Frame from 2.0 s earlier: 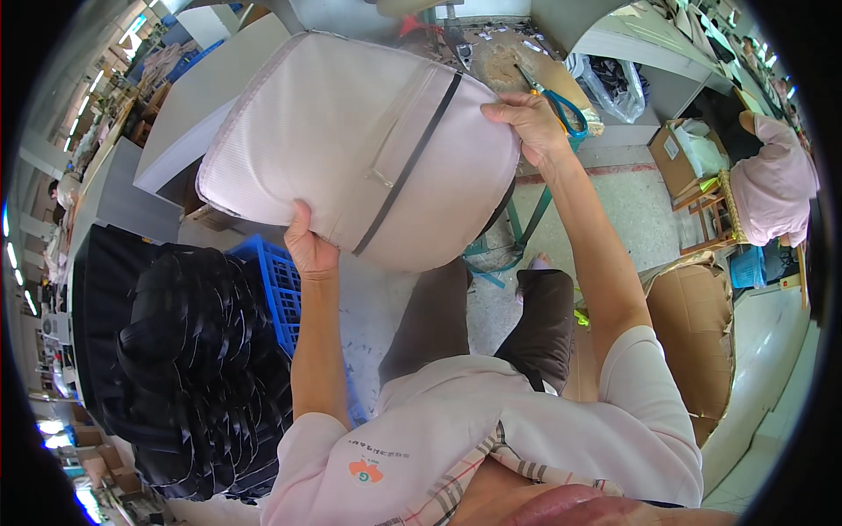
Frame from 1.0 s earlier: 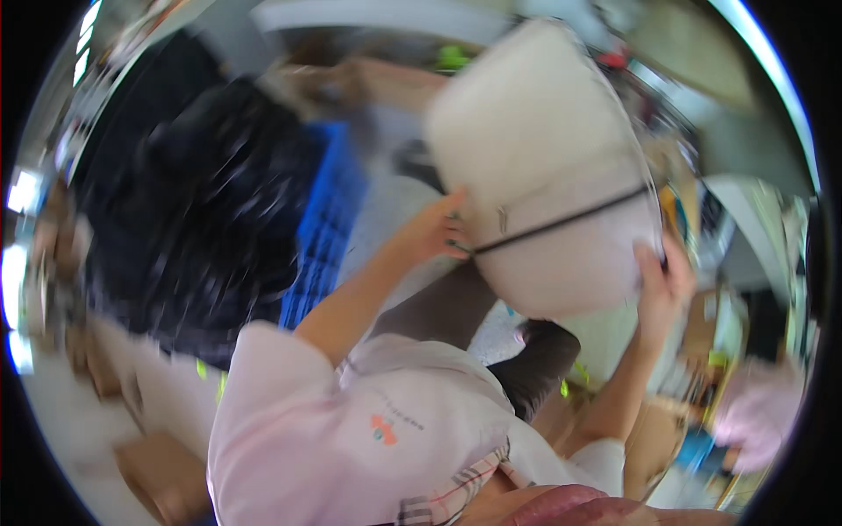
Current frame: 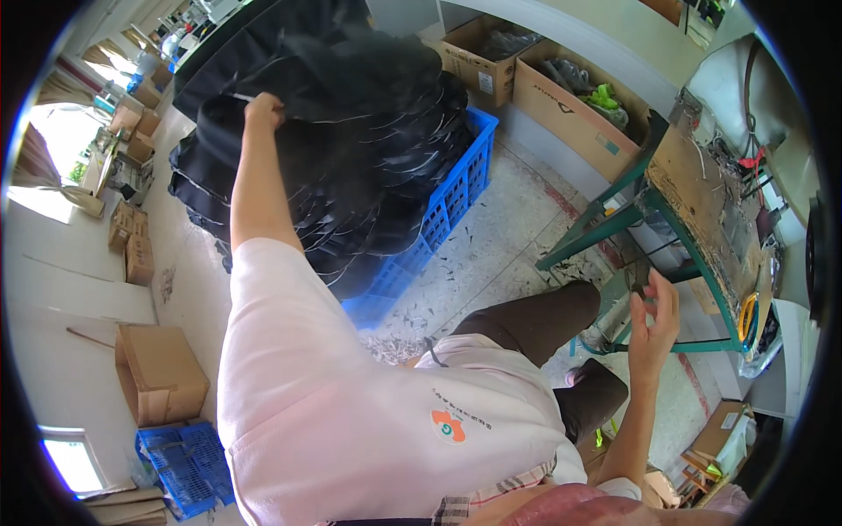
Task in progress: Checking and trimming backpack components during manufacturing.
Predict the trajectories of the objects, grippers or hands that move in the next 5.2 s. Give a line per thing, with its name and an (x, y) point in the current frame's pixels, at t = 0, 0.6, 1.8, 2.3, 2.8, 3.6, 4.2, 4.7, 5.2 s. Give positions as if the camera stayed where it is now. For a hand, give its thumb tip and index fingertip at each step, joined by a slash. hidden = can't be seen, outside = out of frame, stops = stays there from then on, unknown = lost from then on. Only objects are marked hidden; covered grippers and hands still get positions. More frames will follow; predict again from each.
black backpack panel with pale lining: (335, 76) (356, 79) hidden hidden hidden (349, 69) stops
black backpack panel with pale lining: hidden hidden (561, 473) (534, 495) outside (698, 303) (656, 234) (669, 238) (637, 220)
left hand: (277, 98)/(272, 96) (274, 117)/(276, 91) (484, 283)/(493, 277) (487, 264)/(488, 267) (654, 497)/(671, 474) (638, 243)/(664, 224) (588, 181)/(596, 165) (626, 174)/(631, 162) (650, 182)/(664, 169)
right hand: (642, 299)/(656, 274) (640, 349)/(653, 334) (534, 463)/(537, 460) (514, 473)/(511, 473) (577, 515)/(578, 517) (647, 507)/(691, 471) (691, 293)/(692, 278) (702, 294)/(702, 283) (688, 372)/(702, 358)

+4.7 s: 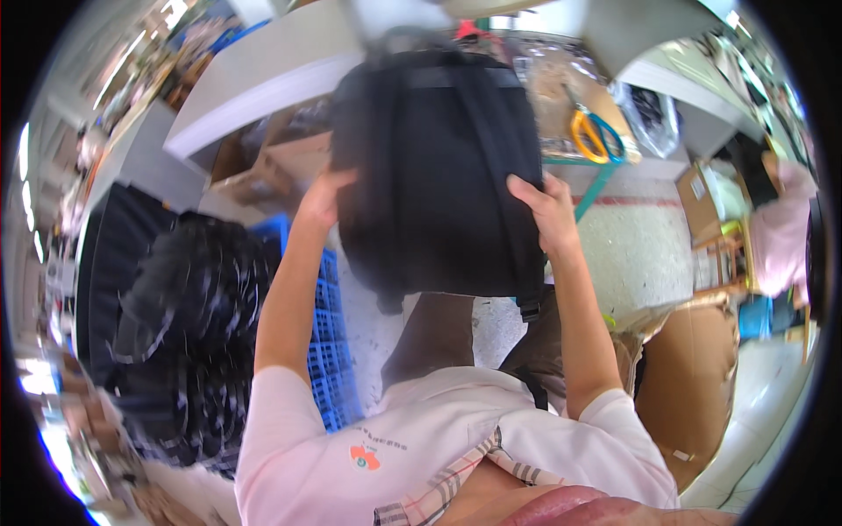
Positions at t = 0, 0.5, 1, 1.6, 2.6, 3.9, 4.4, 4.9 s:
black backpack panel with pale lining: (441, 178) (368, 216) (390, 130) (419, 125) (403, 135) (361, 275) (482, 291) (477, 202)
left hand: (360, 174)/(364, 157) (344, 181)/(352, 153) (385, 63)/(381, 48) (434, 55)/(435, 30) (408, 90)/(415, 71) (350, 246)/(350, 250) (477, 224)/(478, 228) (367, 150)/(368, 139)
right hand: (514, 183)/(510, 172) (572, 252)/(575, 227) (500, 147)/(501, 142) (514, 147)/(513, 147) (515, 138)/(516, 137) (391, 351)/(404, 263) (515, 282)/(512, 238) (567, 206)/(552, 187)

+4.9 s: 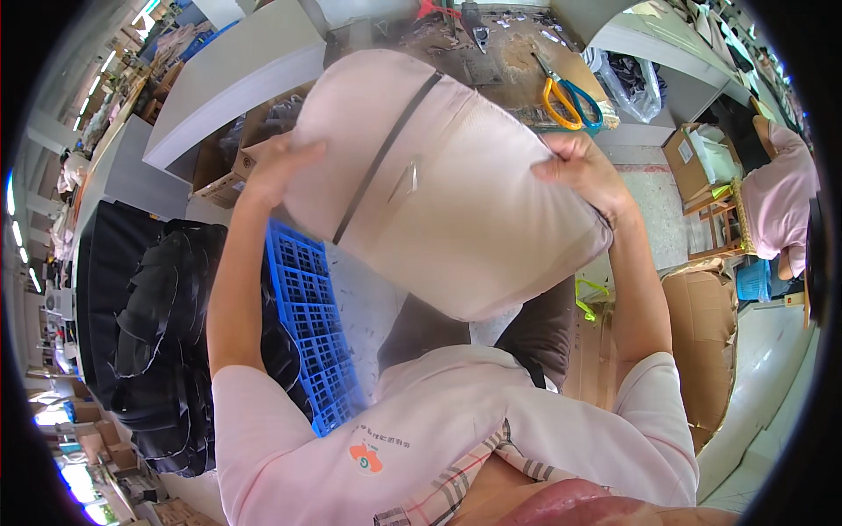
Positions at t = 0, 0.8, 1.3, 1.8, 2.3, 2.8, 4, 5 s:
black backpack panel with pale lining: (441, 184) (430, 157) (443, 175) (248, 285) (285, 205) (388, 136) (398, 137) (165, 397)
left hand: (324, 146)/(327, 135) (342, 74)/(329, 69) (354, 116)/(315, 60) (159, 302)/(153, 280) (207, 282)/(200, 245) (313, 190)/(313, 165) (339, 197)/(343, 187) (130, 453)/(120, 442)
right hand: (535, 177)/(517, 159) (524, 124)/(515, 122) (538, 157)/(529, 150) (425, 207)/(427, 189) (440, 211)/(451, 220) (499, 106)/(497, 101) (510, 87)/(510, 82) (193, 264)/(193, 246)

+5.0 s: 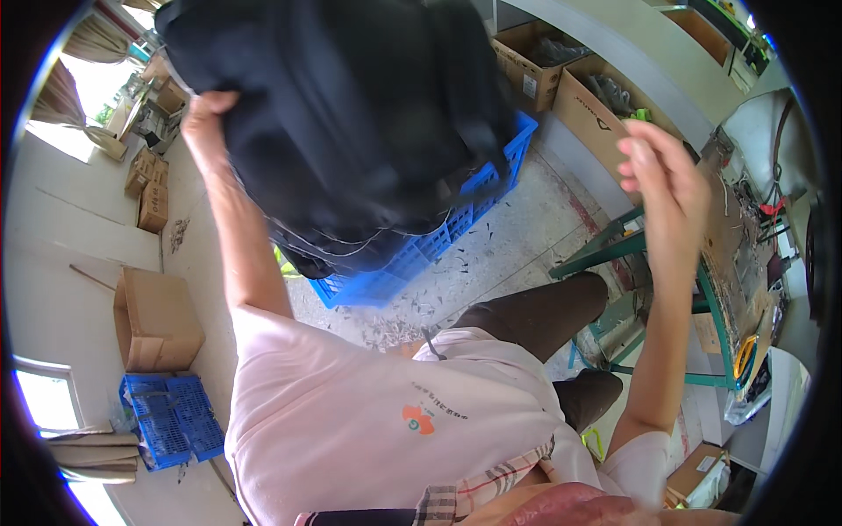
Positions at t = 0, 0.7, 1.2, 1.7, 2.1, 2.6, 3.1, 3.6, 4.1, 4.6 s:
black backpack panel with pale lining: (349, 112) (274, 110) (265, 112) (250, 87) (333, 60) (337, 55) (352, 61) (421, 54) stops
black backpack panel with pale lining: hidden hidden hidden hidden hidden hidden hidden hidden (570, 501) (531, 474)
left hand: (228, 98)/(233, 78) (230, 158)/(227, 149) (221, 160)/(218, 153) (197, 119)/(199, 112) (301, 83)/(297, 80) (293, 64)/(291, 51) (304, 71)/(301, 73) (484, 181)/(480, 156) (538, 316)/(559, 303) (542, 302)/(559, 289)
right hand: (641, 146)/(633, 129) (363, 116)/(347, 71) (369, 87)/(374, 71) (391, 91)/(382, 60) (400, 104)/(392, 72) (418, 109)/(414, 95) (430, 107)/(425, 100) (568, 309)/(569, 297) outside (508, 459)/(502, 458)

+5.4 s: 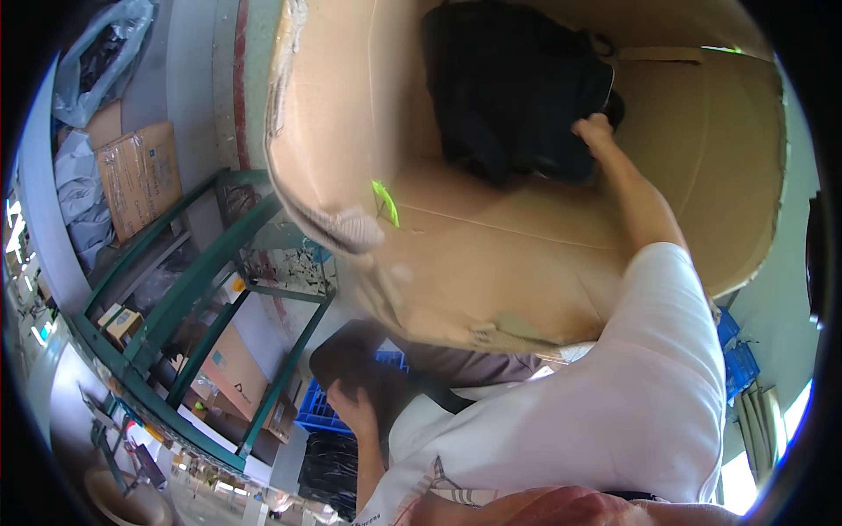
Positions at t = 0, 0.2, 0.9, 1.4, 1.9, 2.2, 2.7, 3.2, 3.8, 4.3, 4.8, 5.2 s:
black backpack panel with pale lining: (520, 92) (649, 166) (752, 435) (210, 338) (254, 408) (246, 402) (223, 381) (224, 391) (275, 449) (213, 438) (200, 426) (257, 439)
left hand: (360, 391)/(338, 382) (367, 357)/(344, 343) (132, 512)/(68, 229) (229, 497)/(205, 491) (272, 502)/(257, 496) (241, 491)/(233, 485) (202, 472)/(196, 463) (246, 487)/(229, 477) (280, 518)/(270, 513) (198, 509)/(187, 506) (181, 501)/(170, 499) (259, 514)/(246, 503)
right hand: (577, 130)/(584, 127) (676, 165)/(671, 156) (759, 418)/(781, 406) (523, 407)/(506, 373) (310, 481)/(261, 465) (254, 455)/(241, 447) (222, 434)/(213, 424) (265, 455)/(248, 436) (234, 483)/(204, 477) (196, 466)/(192, 461) (189, 458)/(184, 447) (220, 469)/(210, 453)

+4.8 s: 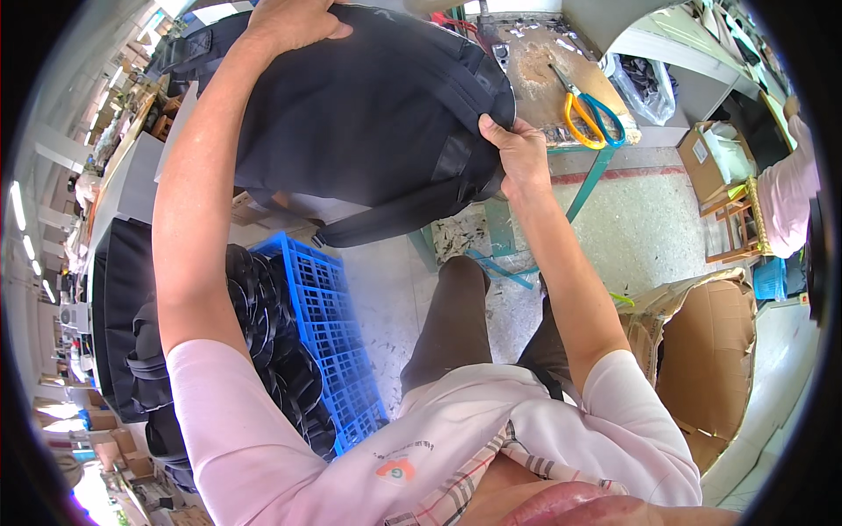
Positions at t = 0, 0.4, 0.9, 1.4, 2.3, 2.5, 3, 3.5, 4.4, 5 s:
black backpack panel with pale lining: (368, 112) (372, 205) (352, 349) (397, 223) (438, 183) (443, 185) (440, 182) (426, 262) (276, 284) (393, 155)
left hand: (344, 27)/(342, 6) (317, 188)/(326, 164) (336, 301)/(340, 296) (292, 202)/(287, 185) (338, 110)/(326, 102) (352, 118)/(341, 110) (349, 122)/(339, 112) (383, 216)/(371, 123) (211, 370)/(197, 333) (315, 219)/(315, 197)
right hand: (483, 118)/(481, 115) (496, 172)/(500, 163) (357, 374)/(347, 285) (514, 218)/(510, 153) (551, 161)/(545, 140) (561, 180)/(556, 158) (559, 179)/(555, 155) (488, 251)/(456, 202) (433, 288)/(431, 281) (520, 112)/(520, 110)

